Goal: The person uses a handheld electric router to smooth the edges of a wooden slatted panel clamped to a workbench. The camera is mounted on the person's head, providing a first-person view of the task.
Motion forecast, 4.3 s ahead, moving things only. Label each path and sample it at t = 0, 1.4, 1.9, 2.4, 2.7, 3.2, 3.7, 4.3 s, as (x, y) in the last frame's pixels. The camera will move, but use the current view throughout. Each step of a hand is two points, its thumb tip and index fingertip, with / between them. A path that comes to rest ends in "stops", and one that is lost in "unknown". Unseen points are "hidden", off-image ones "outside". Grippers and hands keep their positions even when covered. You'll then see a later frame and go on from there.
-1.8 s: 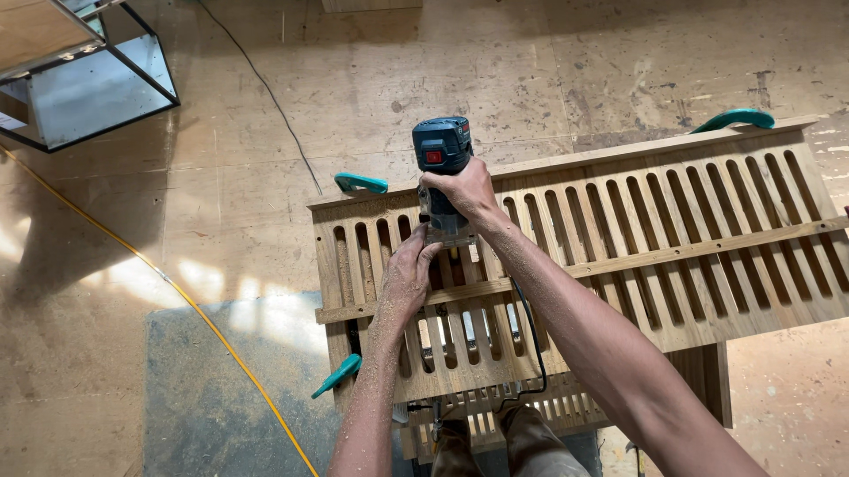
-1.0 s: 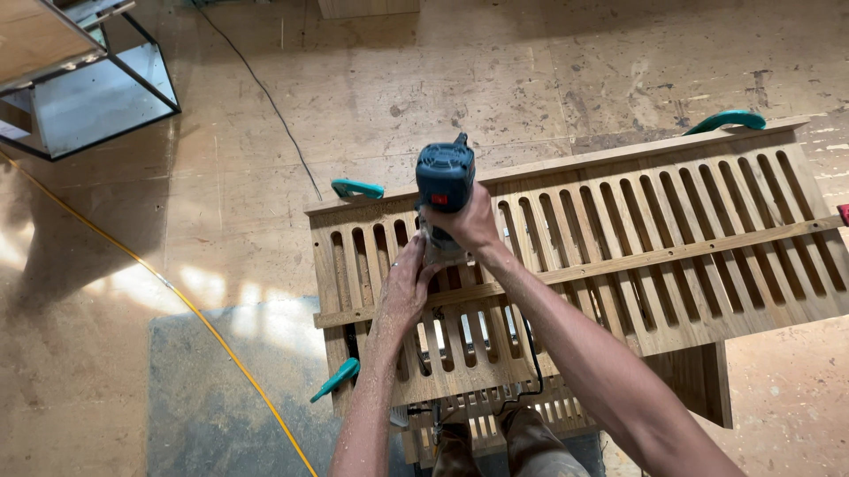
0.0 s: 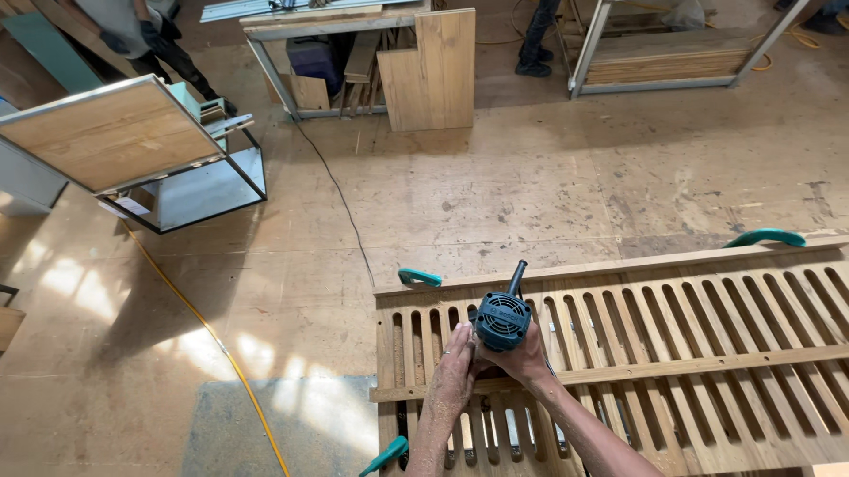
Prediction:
blue handheld electric router: (501, 326) hidden (488, 327) (496, 315) (497, 308) (505, 311) (498, 300) (502, 287)

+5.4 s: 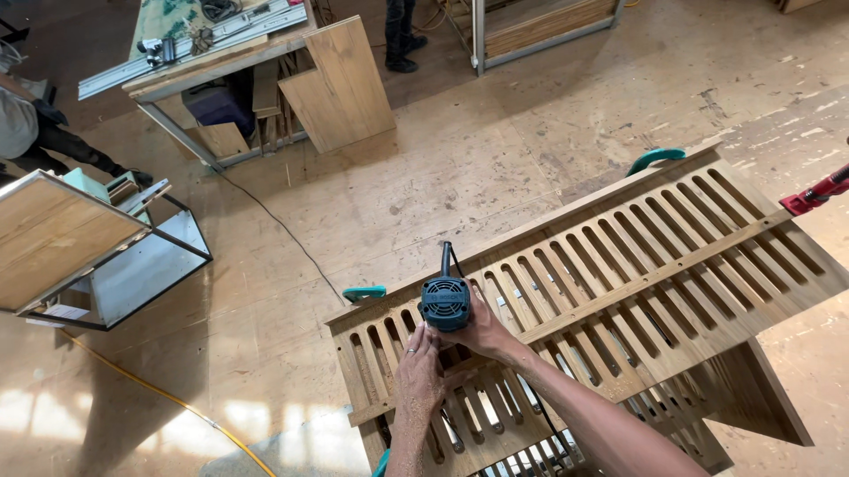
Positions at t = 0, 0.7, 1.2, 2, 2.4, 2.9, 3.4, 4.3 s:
blue handheld electric router: (444, 307) (448, 315) (451, 314) (458, 327) (437, 294) (436, 284) (459, 321) (469, 321)
left hand: (472, 372)/(434, 323) (469, 369)/(421, 323) (470, 371)/(418, 320) (471, 375)/(415, 335) (472, 374)/(418, 333) (472, 373)/(419, 331) (468, 370)/(418, 335) (362, 371)/(351, 370)
right hand: (435, 335)/(444, 283) (437, 342)/(449, 288) (438, 344)/(450, 290) (436, 349)/(453, 306) (423, 316)/(435, 272) (427, 301)/(430, 263) (440, 345)/(443, 308) (445, 344)/(456, 313)

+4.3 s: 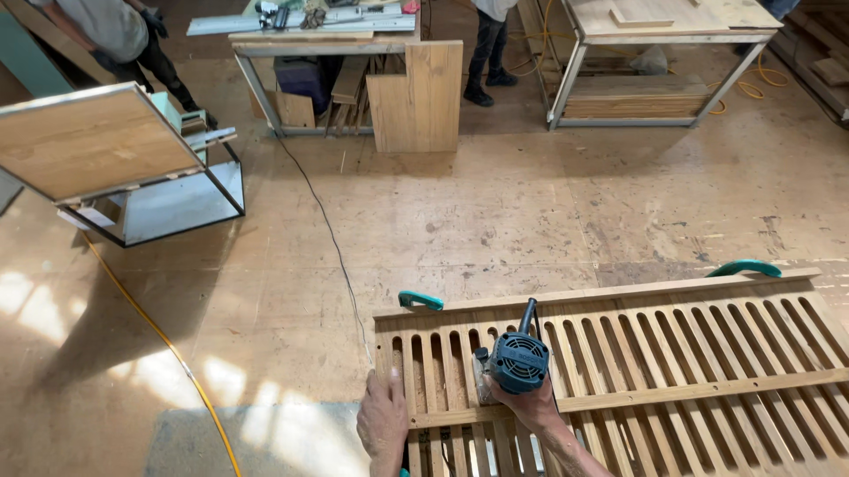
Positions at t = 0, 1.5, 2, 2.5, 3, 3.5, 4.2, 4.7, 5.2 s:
blue handheld electric router: (516, 366) (503, 320) (486, 335) (484, 329) (494, 324) (503, 331) (518, 370) (500, 351) (489, 320)
right hand: (486, 380)/(502, 353) (476, 335)/(496, 310) (474, 362)/(483, 335) (461, 378)/(482, 346) (476, 339)/(485, 309) (482, 350)/(500, 310) (491, 390)/(516, 340) (480, 369)/(505, 327) (473, 339)/(482, 303)

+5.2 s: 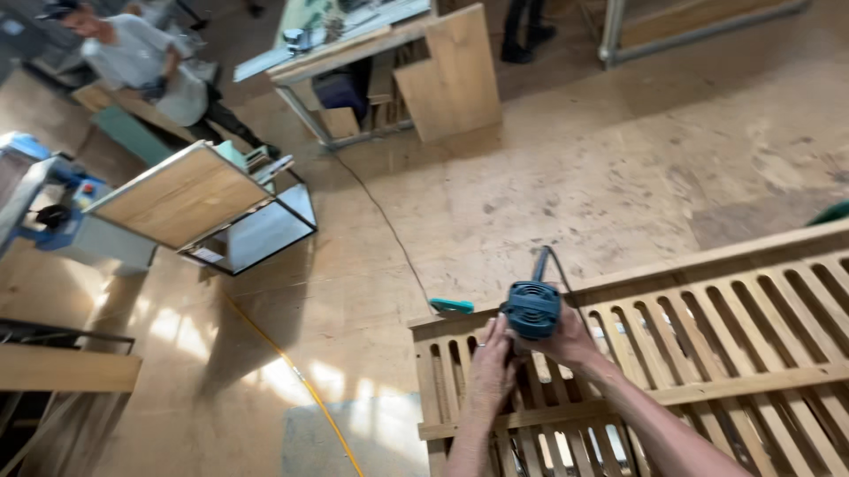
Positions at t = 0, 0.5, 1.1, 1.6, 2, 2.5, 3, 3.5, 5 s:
blue handheld electric router: (531, 313) (551, 343) (549, 356) (527, 312) (525, 290) (522, 272) (505, 296) (504, 299) (527, 343)
left hand: (520, 357)/(514, 322) (529, 373)/(523, 355) (521, 393)/(525, 372) (527, 376)/(520, 346) (529, 366)/(518, 334) (521, 350)/(510, 324) (513, 364)/(501, 342) (511, 365)/(499, 343) (517, 381)/(497, 341)
right hand: (511, 338)/(519, 297) (530, 367)/(542, 323) (521, 377)/(530, 336) (508, 335)/(523, 305) (505, 308)/(520, 288) (485, 282)/(503, 270) (477, 303)/(498, 290) (483, 307)/(502, 291) (501, 363)/(509, 342)

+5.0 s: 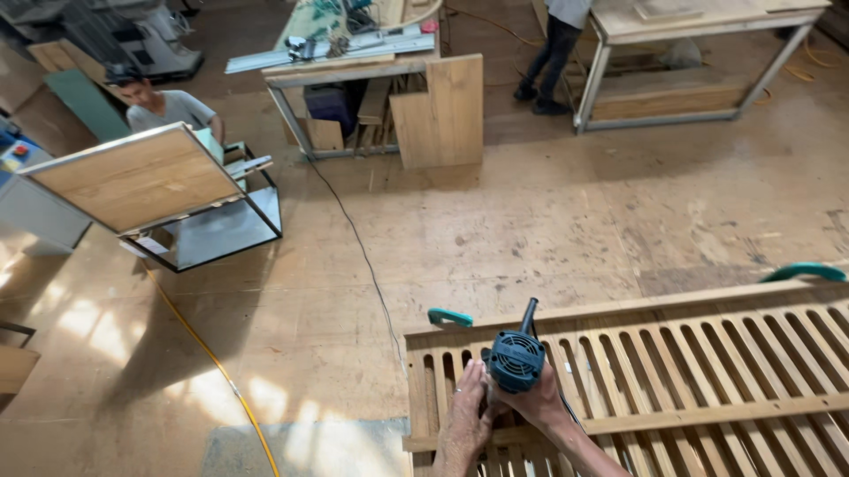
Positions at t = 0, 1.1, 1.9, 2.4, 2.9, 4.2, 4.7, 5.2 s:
blue handheld electric router: (515, 364) (516, 361) (505, 333) (516, 352) (514, 344) (529, 378) (521, 388) (519, 391)
left hand: (501, 402)/(485, 361) (489, 392)/(484, 358) (479, 378)/(475, 338) (509, 399)/(486, 360) (514, 443)/(491, 357) (521, 446)/(496, 394) (485, 441)/(489, 389) (518, 444)/(491, 396)
right hand: (490, 382)/(498, 362) (491, 374)/(501, 351) (488, 351)/(519, 301) (496, 376)/(520, 333) (488, 367)/(513, 328) (493, 404)/(521, 365) (495, 406)/(507, 374) (495, 410)/(507, 374)

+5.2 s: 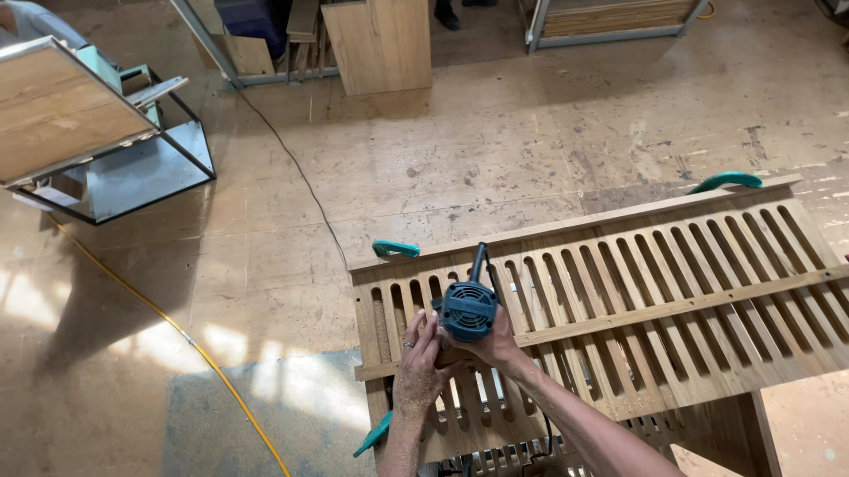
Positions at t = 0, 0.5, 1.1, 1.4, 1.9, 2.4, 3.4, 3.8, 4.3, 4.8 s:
blue handheld electric router: (467, 314) (461, 285) (465, 316) (471, 318) (491, 320) (476, 285) (450, 266) (462, 304) (458, 314) (438, 277)
left hand: (467, 361)/(441, 321) (470, 364)/(436, 311) (471, 366)/(431, 308) (435, 330)/(429, 301) (407, 296)/(433, 266) (427, 323)/(404, 288) (448, 309)/(444, 288) (463, 370)/(446, 304) (462, 364)/(443, 313) (419, 325)/(426, 310)
right hand: (444, 333)/(455, 299) (436, 303)/(450, 268) (443, 334)/(453, 293) (446, 337)/(457, 302) (506, 338)/(494, 325) (447, 303)/(457, 270) (438, 288)/(454, 240) (448, 328)/(467, 275) (443, 339)/(462, 284) (436, 298)/(451, 253)

